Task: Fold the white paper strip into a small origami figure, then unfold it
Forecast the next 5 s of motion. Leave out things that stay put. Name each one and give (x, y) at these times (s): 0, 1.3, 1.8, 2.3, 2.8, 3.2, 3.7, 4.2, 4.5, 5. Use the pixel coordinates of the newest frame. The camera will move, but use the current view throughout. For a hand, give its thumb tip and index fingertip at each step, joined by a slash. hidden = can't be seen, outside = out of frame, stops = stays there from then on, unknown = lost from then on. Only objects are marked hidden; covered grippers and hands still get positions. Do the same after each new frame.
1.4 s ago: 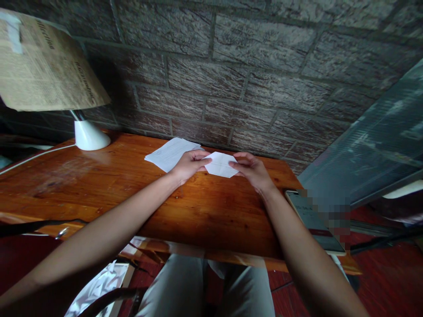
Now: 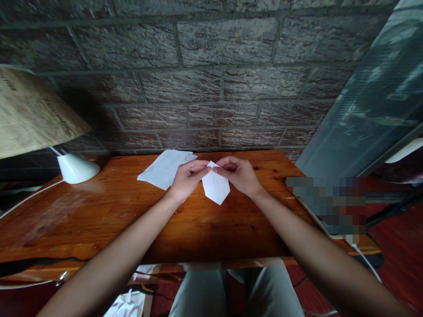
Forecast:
folded white origami paper: (215, 183) (207, 166) (207, 166) (207, 167) (208, 169) (210, 172) (213, 170) (208, 166) (212, 179) (214, 186)
left hand: (214, 168)/(211, 164) (202, 159)/(198, 159) (207, 161)/(205, 162) (206, 161)/(206, 160) (206, 161)/(203, 154) (209, 163)/(208, 158) (211, 166)/(211, 158) (208, 165)/(207, 164) (209, 163)/(208, 165) (213, 172)/(213, 172)

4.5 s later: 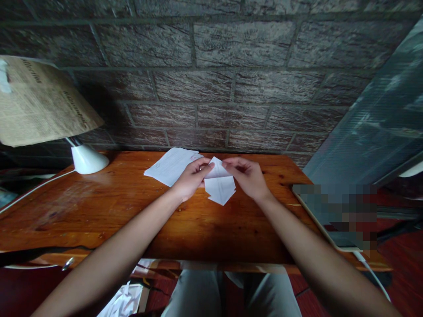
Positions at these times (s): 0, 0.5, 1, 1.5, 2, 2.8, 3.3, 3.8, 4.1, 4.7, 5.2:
folded white origami paper: (219, 180) (220, 187) (221, 182) (216, 179) (213, 178) stops
left hand: (217, 164)/(216, 165) (220, 173)/(220, 173) (220, 168)/(219, 167) (215, 164)/(215, 165) (215, 162)/(214, 163) (211, 158)/(212, 160) (210, 156)/(212, 158) (213, 159)/(215, 159) (216, 163)/(216, 163) (215, 163)/(213, 158) (217, 166)/(216, 163)
right hand: (223, 165)/(221, 165) (221, 173)/(220, 172) (222, 170)/(224, 168) (218, 171)/(219, 170) (219, 173)/(211, 168) (214, 174)/(214, 168) (215, 169)/(212, 174) (212, 174)/(212, 174) stops

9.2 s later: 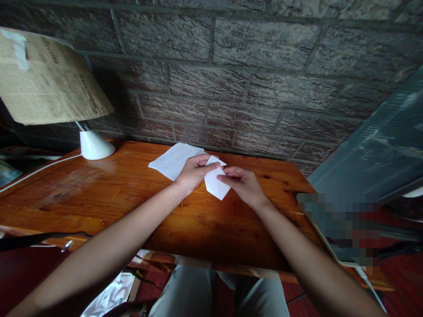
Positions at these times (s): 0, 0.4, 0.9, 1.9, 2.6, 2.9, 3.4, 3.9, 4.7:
folded white origami paper: (217, 178) (216, 178) (216, 177) (230, 167) (224, 169) (225, 169) (223, 169) (231, 183) (230, 185)
left hand: (223, 164)/(221, 161) (220, 159)/(220, 161) (220, 160)/(220, 161) (219, 166)/(222, 163) (212, 163)/(220, 161) (217, 159)/(217, 155) (218, 162)/(215, 158) (222, 199)/(227, 195) (223, 186)/(226, 182)
right hand: (218, 178)/(219, 173) (218, 176)/(218, 173) (225, 167)/(222, 169) (236, 168)/(239, 165) (231, 171)/(231, 160) (230, 170)/(231, 162) (227, 176)/(227, 176) (243, 174)/(233, 173) (238, 193)/(237, 185)

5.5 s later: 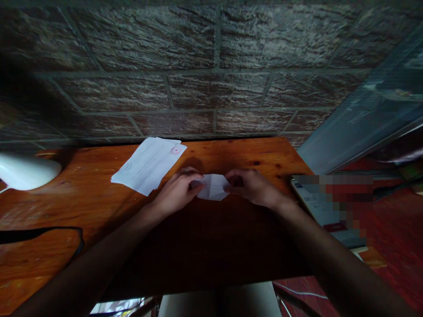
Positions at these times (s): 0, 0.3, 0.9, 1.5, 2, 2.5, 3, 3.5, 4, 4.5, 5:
folded white origami paper: (212, 187) (210, 196) (202, 209) (202, 209) (201, 208) (201, 208) (203, 208) (209, 223) (204, 217) (207, 211) (209, 211)
left hand: (203, 185)/(206, 182) (207, 193)/(216, 182) (207, 194)/(214, 190) (206, 190)/(210, 192) (206, 189)/(209, 190) (204, 195)/(211, 195) (205, 202)/(213, 199) (209, 201)/(208, 203) (209, 200)/(214, 197) (210, 194)/(212, 187) (211, 195)/(211, 189)
right hand: (226, 189)/(224, 185) (221, 189)/(214, 187) (214, 199)/(214, 192) (218, 191)/(215, 191) (219, 188)/(213, 188) (220, 192)/(213, 195) (219, 188)/(215, 188) (216, 194)/(212, 193) (217, 193)/(215, 195) (212, 192)/(209, 187) (213, 185)/(207, 188)

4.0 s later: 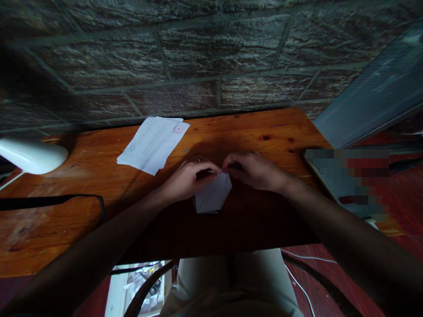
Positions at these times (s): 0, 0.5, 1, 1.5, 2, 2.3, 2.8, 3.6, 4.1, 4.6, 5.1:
folded white origami paper: (213, 193) (215, 186) (217, 186) (217, 189) (220, 186) (221, 182) (226, 176) (213, 174) (212, 173) (210, 171) (210, 175)
left hand: (217, 176)/(222, 174) (218, 170)/(220, 163) (219, 170)/(218, 164) (220, 170)/(218, 165) (220, 168)/(220, 166) (220, 168)/(219, 175) (220, 175)/(224, 175) (210, 156)/(213, 159) (210, 153)/(214, 159) (205, 151)/(210, 158) (209, 152)/(212, 155)
right hand: (225, 169)/(223, 171) (220, 166)/(216, 163) (220, 159)/(214, 164) (218, 165)/(215, 166) (220, 156)/(219, 165) (221, 151)/(221, 161) (225, 146)/(226, 155) (215, 158)/(214, 154) (217, 157)/(214, 158) (210, 162)/(206, 159) (209, 166)/(210, 151)

